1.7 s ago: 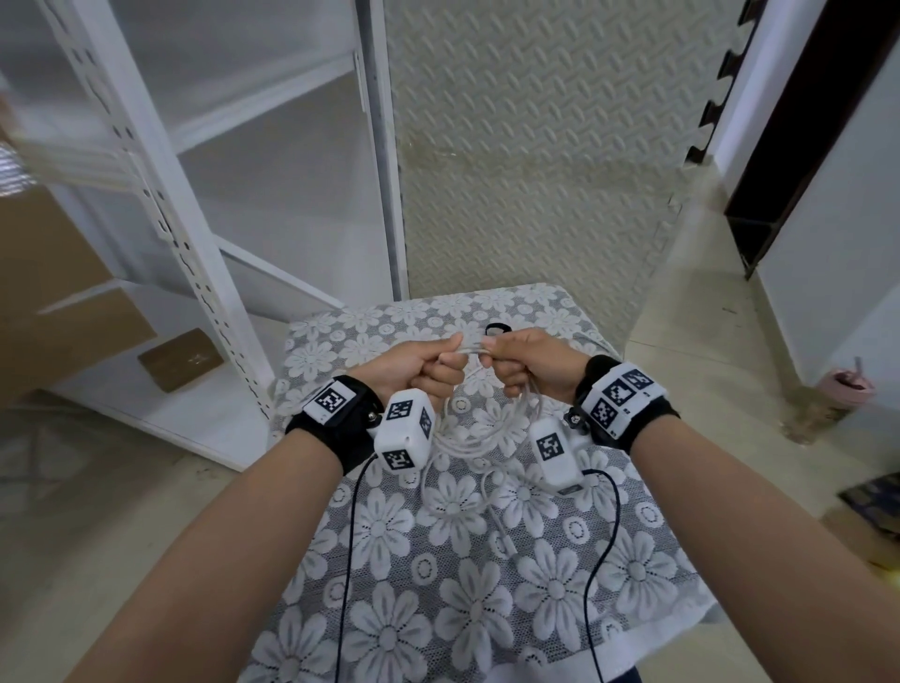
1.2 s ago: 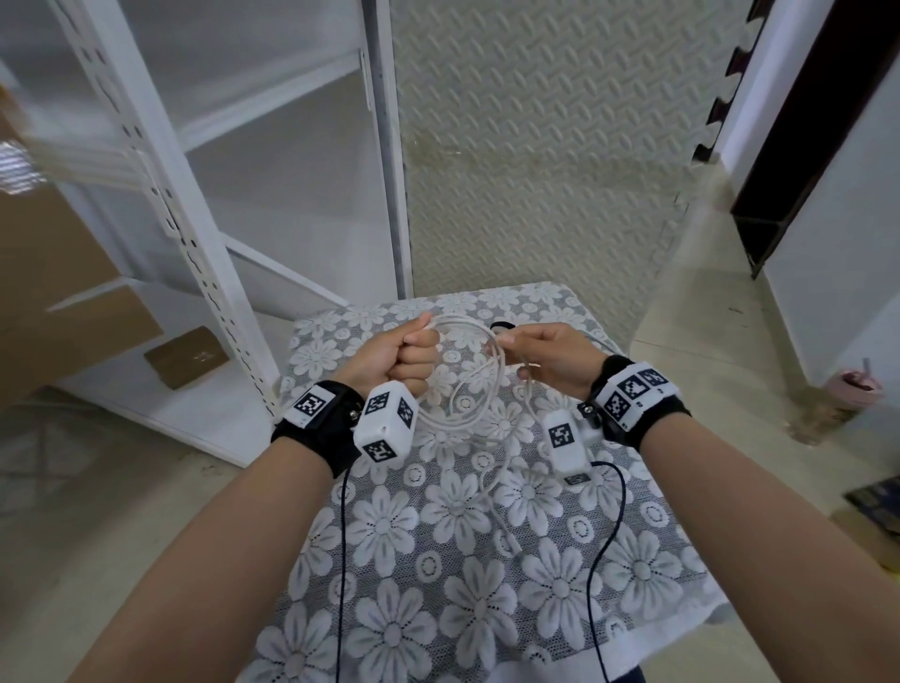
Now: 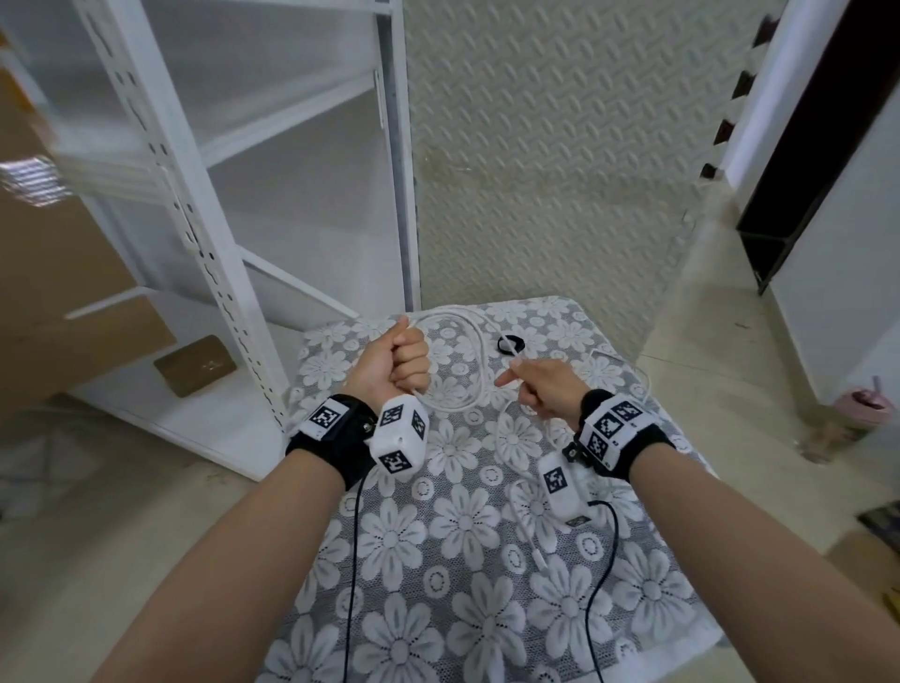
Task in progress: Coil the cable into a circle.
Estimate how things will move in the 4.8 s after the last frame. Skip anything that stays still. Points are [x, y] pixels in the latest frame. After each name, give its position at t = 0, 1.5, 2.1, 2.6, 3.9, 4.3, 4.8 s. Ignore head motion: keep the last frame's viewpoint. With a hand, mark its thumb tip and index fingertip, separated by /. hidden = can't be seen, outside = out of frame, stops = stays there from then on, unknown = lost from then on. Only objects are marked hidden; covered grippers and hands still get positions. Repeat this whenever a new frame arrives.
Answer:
white cable: [449, 359] [405, 344] [400, 364] [411, 387] [413, 356] [457, 371] [440, 351]
left hand: [408, 318]/[399, 345] [350, 314]/[358, 337] [354, 312]/[372, 336] [378, 325]/[387, 340] [378, 320]/[371, 344] [422, 328]/[410, 355] [416, 327]/[406, 345]
right hand: [512, 359]/[498, 385] [502, 380]/[500, 395] [492, 400]/[488, 403] [477, 420]/[477, 426] [499, 430]/[500, 432] [453, 365]/[479, 348] [489, 332]/[487, 338]

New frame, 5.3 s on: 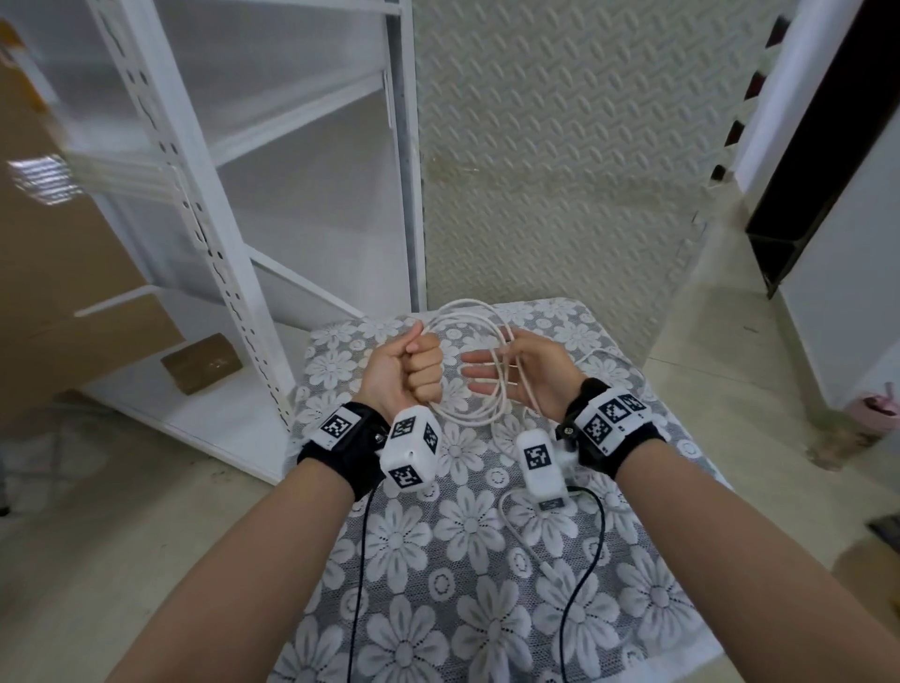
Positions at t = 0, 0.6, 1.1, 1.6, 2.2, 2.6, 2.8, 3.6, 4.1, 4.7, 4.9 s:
white cable: [468, 362] [465, 352] [475, 413] [471, 374] [466, 364] [465, 363] [462, 359] [476, 353] [479, 396] [480, 391] [484, 391]
left hand: [434, 322]/[413, 351] [412, 329]/[411, 364] [466, 355]/[466, 386] [436, 317]/[429, 347] [418, 309]/[420, 342] [412, 310]/[414, 341] [407, 309]/[412, 338] [428, 324]/[432, 356] [463, 323]/[458, 361] [457, 324]/[446, 355] [461, 324]/[451, 357]
right hand: [488, 354]/[481, 340] [499, 325]/[498, 340] [480, 359]/[489, 378] [500, 332]/[500, 355] [505, 330]/[496, 348] [502, 330]/[491, 352] [494, 348]/[503, 361] [534, 316]/[508, 326] [486, 329]/[485, 356] [493, 333]/[500, 361] [500, 328]/[501, 355]

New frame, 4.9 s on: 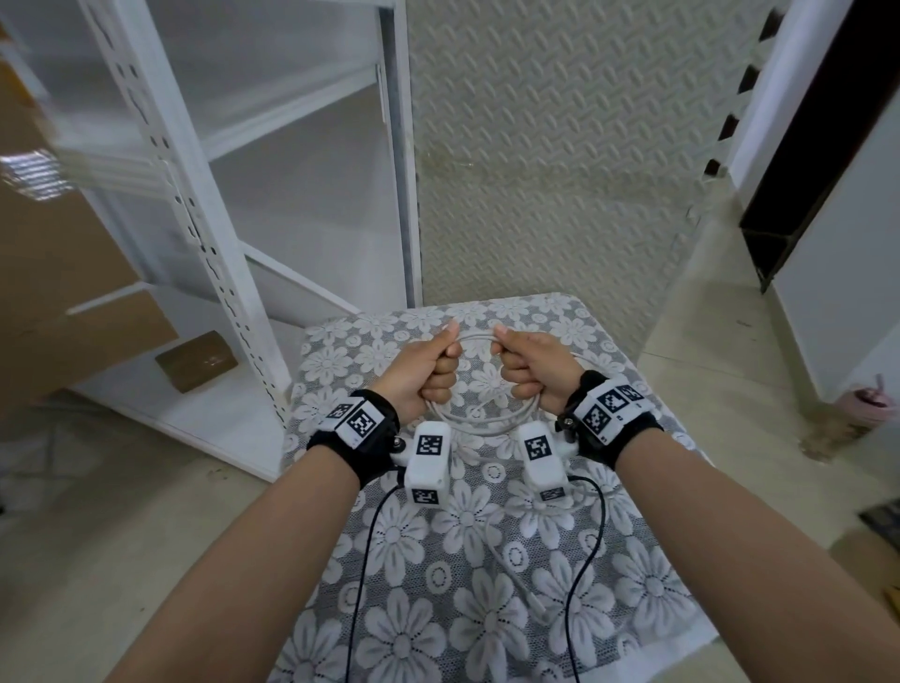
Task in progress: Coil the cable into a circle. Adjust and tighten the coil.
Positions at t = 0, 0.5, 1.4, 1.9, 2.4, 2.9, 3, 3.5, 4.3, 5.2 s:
white cable: [480, 384] [485, 360] [512, 326] [497, 325] [510, 337] [543, 331] [542, 336] [525, 346] [524, 351] [526, 362]
left hand: [457, 318]/[447, 351] [412, 322]/[485, 362] [466, 406]/[456, 421] [503, 364]/[530, 394] [471, 379]/[486, 400] [456, 409]/[451, 414] [459, 395]/[449, 403] [483, 401]/[471, 401] [508, 442]/[493, 437] [461, 358]/[450, 350]
right hand: [495, 322]/[497, 349] [513, 304]/[512, 327] [556, 274]/[549, 296] [541, 278]/[533, 300] [548, 288]/[542, 310] [589, 288]/[581, 306] [586, 293]/[577, 313] [571, 303]/[564, 323] [566, 306]/[558, 325] [566, 315]/[562, 333]

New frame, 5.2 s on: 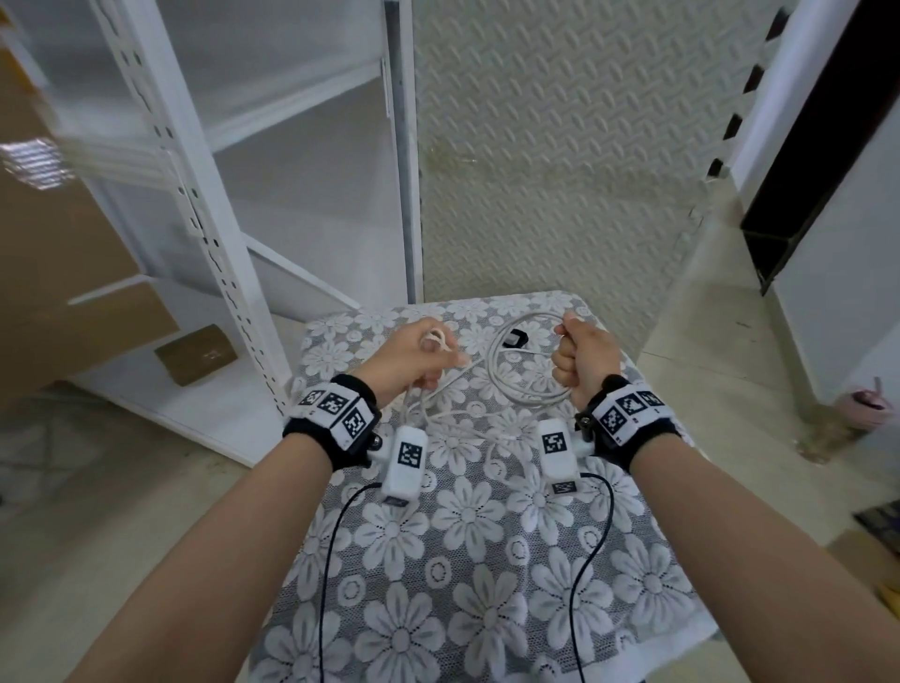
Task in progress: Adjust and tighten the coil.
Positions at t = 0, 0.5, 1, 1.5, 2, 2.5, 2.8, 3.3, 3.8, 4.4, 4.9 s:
white cable: [529, 359] [519, 349] [512, 332] [516, 349] [520, 349] [508, 331] [513, 324] [504, 341] [486, 404] [479, 407] [465, 390]
left hand: [464, 354]/[452, 346] [484, 370]/[477, 366] [505, 351]/[508, 391] [482, 424]/[470, 428] [491, 425]/[479, 419] [492, 425]/[502, 434] [502, 469]/[506, 468] [472, 339]/[452, 309] [510, 345]/[499, 379] [520, 372]/[514, 347] [484, 326]/[484, 343]
right hand: [569, 313]/[564, 331] [561, 303]/[556, 323] [553, 278]/[547, 301] [549, 293]/[547, 317] [561, 302]/[554, 322] [558, 295]/[547, 313] [563, 291]/[553, 308] [535, 286]/[531, 310] [482, 305]/[476, 341] [492, 288]/[468, 304] [487, 302]/[464, 325]

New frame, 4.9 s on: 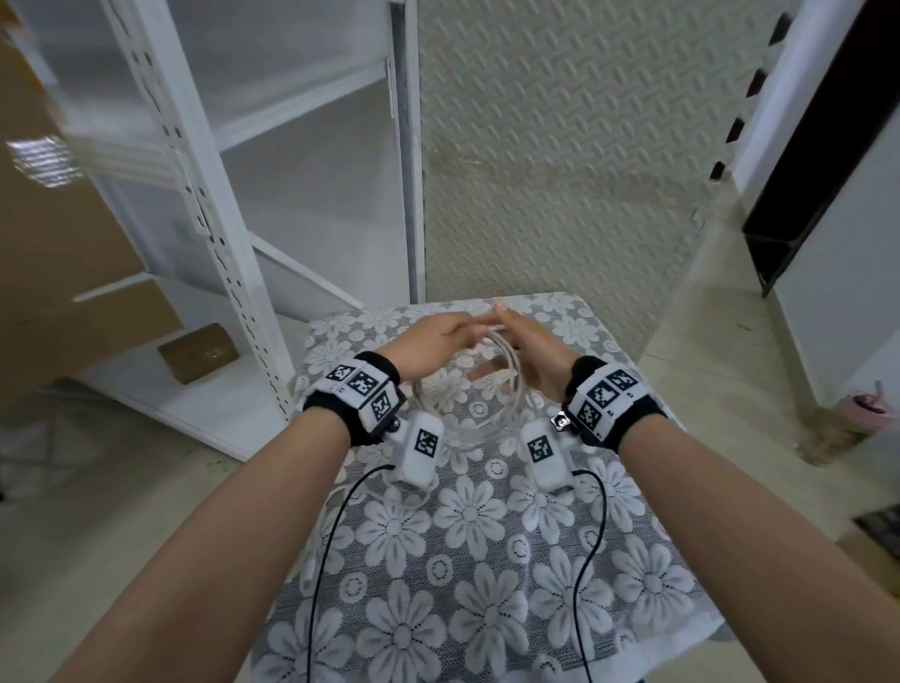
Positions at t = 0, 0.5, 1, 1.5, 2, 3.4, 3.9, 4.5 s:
white cable: [468, 389] [466, 392] [449, 384] [439, 378] [438, 376] stops
left hand: [487, 326]/[487, 342] [475, 331]/[467, 363] [468, 325]/[431, 343] [454, 316]/[421, 337] [437, 316]/[409, 337] [416, 315]/[399, 346] [403, 319]/[397, 353] [403, 331]/[402, 364]
right hand: [491, 302]/[467, 324] [472, 357]/[482, 368] [501, 335]/[505, 362] [523, 337]/[516, 338] [542, 304]/[531, 328] [490, 341]/[463, 372] [467, 360]/[470, 364] [470, 361]/[465, 358]

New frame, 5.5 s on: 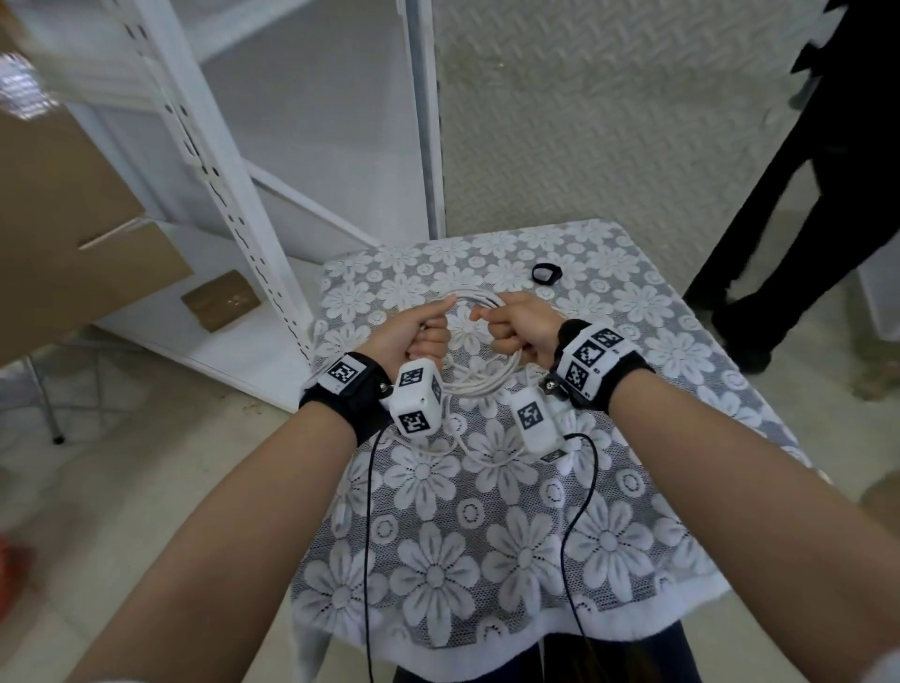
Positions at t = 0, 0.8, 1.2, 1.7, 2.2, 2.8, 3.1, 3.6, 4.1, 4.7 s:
white cable: [471, 342] [482, 340] [484, 352] [472, 318] [469, 313] [490, 307] [492, 343] [496, 343] [487, 330] [491, 377]
left hand: [453, 297]/[426, 325] [463, 304]/[449, 324] [469, 293]/[446, 319] [426, 275]/[424, 313] [412, 276]/[423, 315] [441, 281]/[444, 317] [475, 289]/[460, 312] [465, 274]/[437, 312] [440, 268]/[432, 314] [508, 303]/[481, 331]
right hand: [482, 311]/[475, 316] [491, 300]/[503, 319] [479, 301]/[491, 322] [492, 292]/[503, 307] [486, 304]/[497, 309] [506, 273]/[507, 283] [494, 298]/[495, 308] [488, 308]/[512, 308] [494, 292]/[506, 304] [485, 324]/[488, 335]

